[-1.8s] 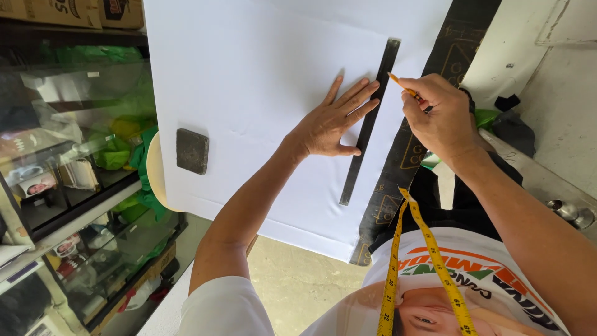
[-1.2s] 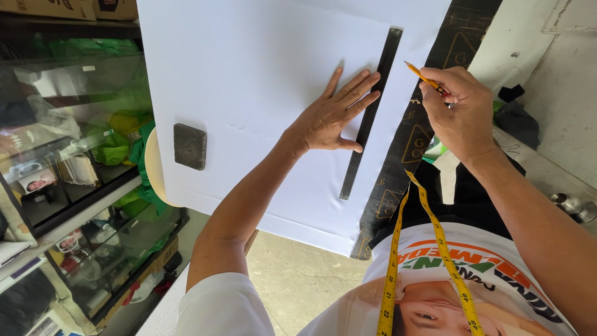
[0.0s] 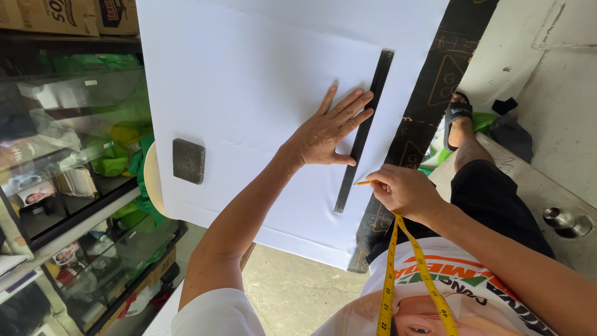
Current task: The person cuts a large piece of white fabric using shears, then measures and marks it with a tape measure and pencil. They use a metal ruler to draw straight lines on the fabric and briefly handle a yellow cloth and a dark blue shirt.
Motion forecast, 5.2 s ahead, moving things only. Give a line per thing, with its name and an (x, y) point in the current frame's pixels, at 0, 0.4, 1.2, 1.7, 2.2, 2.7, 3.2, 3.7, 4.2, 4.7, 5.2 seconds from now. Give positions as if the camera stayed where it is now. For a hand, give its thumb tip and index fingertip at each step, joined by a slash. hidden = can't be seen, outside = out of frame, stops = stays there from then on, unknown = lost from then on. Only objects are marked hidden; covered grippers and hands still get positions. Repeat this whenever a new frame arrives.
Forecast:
orange pencil: (369, 182) (367, 178) (407, 167) (392, 156) (447, 32) (447, 49) (439, 55) (442, 54) (436, 60) outside outside
dark metal ruler: (364, 132) (363, 131) (361, 133) (363, 130) (363, 128) outside outside outside outside outside outside
left hand: (354, 163)/(377, 107) (353, 162)/(376, 108) (353, 167)/(371, 111) (353, 162)/(375, 108) (353, 157)/(376, 101) (391, 28)/outside (403, 15)/outside (400, 19)/outside (402, 20)/outside (405, 8)/outside outside
right hand: (375, 186)/(371, 184) (371, 177)/(365, 178) (427, 170)/(422, 164) (389, 158)/(388, 154) (447, 37)/(446, 22) (454, 54)/(447, 38) (438, 57)/(430, 54) (442, 55)/(435, 54) (433, 63)/(426, 64) outside outside

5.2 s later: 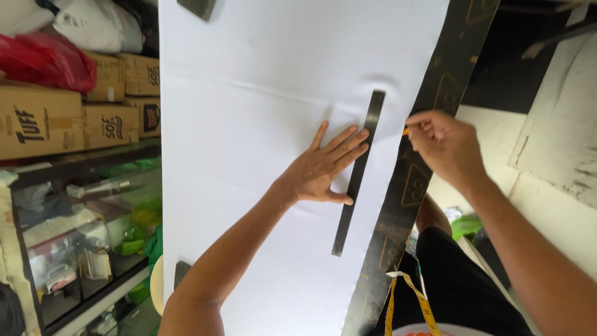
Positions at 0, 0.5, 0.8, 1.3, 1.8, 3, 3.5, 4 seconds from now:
orange pencil: (409, 131) (414, 133) (413, 135) (451, 17) outside outside hidden hidden
dark metal ruler: (358, 174) (376, 102) (377, 94) (376, 98) (383, 100) hidden hidden hidden
left hand: (351, 202)/(370, 145) (376, 123)/(398, 48) (379, 111)/(400, 35) (378, 111)/(399, 36) (385, 119)/(389, 48) (449, 170)/(424, 158) (407, 207)/(361, 217) outside
right hand: (413, 136)/(408, 124) (415, 138)/(409, 128) (414, 139)/(409, 130) (447, 27)/(441, 16) outside outside unknown

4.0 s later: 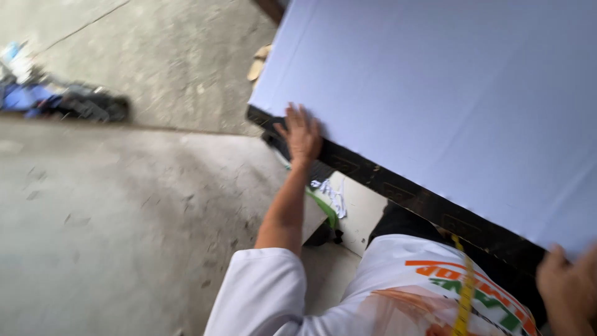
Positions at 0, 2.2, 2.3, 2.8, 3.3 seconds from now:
yellow cloth: hidden outside outside outside (549, 195)
left hand: (316, 122)/(300, 106) outside outside outside (434, 151)/(417, 127)
right hand: (558, 247)/outside outside outside outside (534, 243)/(571, 238)

